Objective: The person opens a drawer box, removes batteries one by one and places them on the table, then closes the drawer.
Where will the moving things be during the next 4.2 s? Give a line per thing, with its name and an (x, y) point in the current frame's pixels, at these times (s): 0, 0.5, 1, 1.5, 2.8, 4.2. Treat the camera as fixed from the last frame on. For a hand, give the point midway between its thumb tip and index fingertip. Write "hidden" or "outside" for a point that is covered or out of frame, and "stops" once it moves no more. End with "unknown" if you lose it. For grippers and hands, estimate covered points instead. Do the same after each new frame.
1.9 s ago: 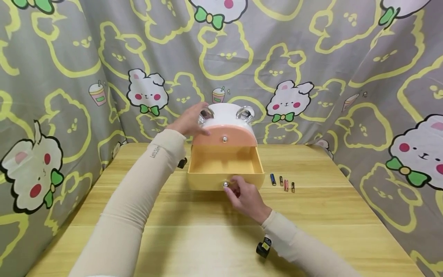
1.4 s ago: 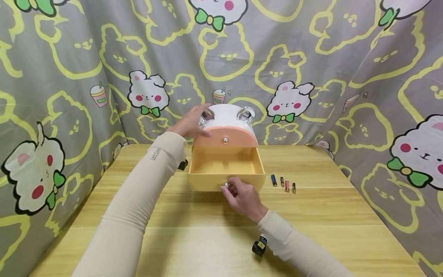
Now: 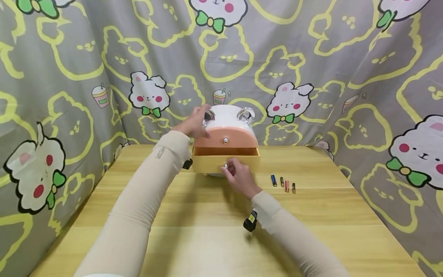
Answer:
right hand: (224, 169) (224, 162) (224, 159) (225, 164) (221, 175) (222, 179)

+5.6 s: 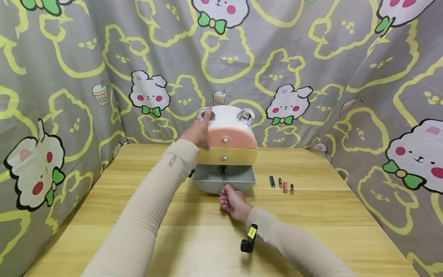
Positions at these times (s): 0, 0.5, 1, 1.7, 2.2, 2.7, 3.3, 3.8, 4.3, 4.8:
gray-green drawer: (224, 179) (225, 183) (225, 187) (225, 191) stops
right hand: (221, 193) (221, 201) (222, 207) (223, 215) (222, 215) (218, 218) (211, 215) (215, 183) (219, 174) (224, 178)

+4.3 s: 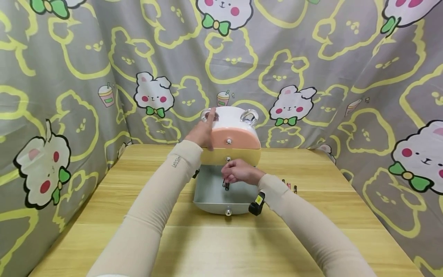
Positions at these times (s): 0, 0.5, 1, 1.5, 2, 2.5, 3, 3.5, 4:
black battery: (227, 185) (227, 185) (227, 185) (226, 183) (232, 181) (239, 183) (243, 183) (243, 180) (246, 180)
right hand: (222, 175) (227, 179) (230, 184) (229, 187) (231, 191) (232, 190) (233, 189) (234, 190) (237, 185)

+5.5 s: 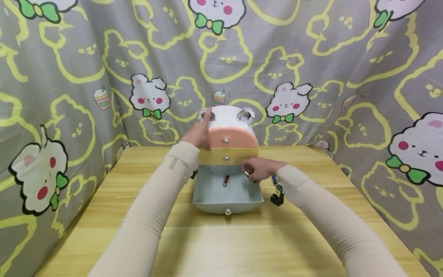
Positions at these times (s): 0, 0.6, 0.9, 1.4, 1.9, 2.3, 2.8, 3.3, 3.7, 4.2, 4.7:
black battery: (248, 175) (257, 173) (260, 173) (262, 175) (263, 176) (264, 177) (264, 180) (265, 181) (265, 182) (265, 182) (267, 185)
right hand: (249, 178) (258, 177) (261, 176) (263, 177) (263, 179) (263, 179) (264, 181) (265, 181) (265, 182) (266, 181) (266, 176)

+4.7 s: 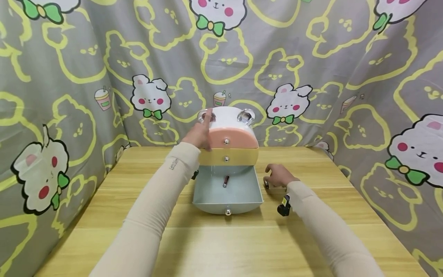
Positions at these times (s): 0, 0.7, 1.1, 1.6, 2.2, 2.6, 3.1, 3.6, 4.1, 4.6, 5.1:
red and black battery: (226, 182) (226, 182) (226, 182) (226, 182) (226, 182) (226, 182) (229, 185) (230, 185) (233, 181) (237, 176) (244, 175)
right hand: (266, 177) (257, 171) (248, 172) (238, 184) (230, 184) (226, 185) (227, 191) (230, 191) (232, 185) (238, 181) (244, 180)

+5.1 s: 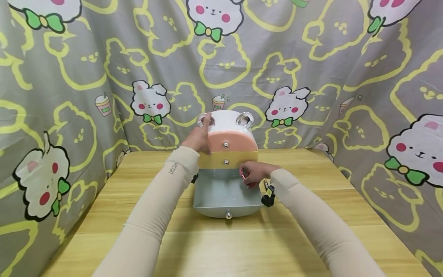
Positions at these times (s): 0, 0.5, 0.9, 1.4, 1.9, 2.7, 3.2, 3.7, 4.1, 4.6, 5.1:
red and black battery: (244, 177) (251, 176) (258, 178) (264, 175) (270, 176) (271, 180) (270, 182) stops
right hand: (243, 182) (249, 177) (255, 174) (263, 175) (270, 178) (269, 181) (270, 183) (272, 184) (270, 183) (263, 182) (252, 194)

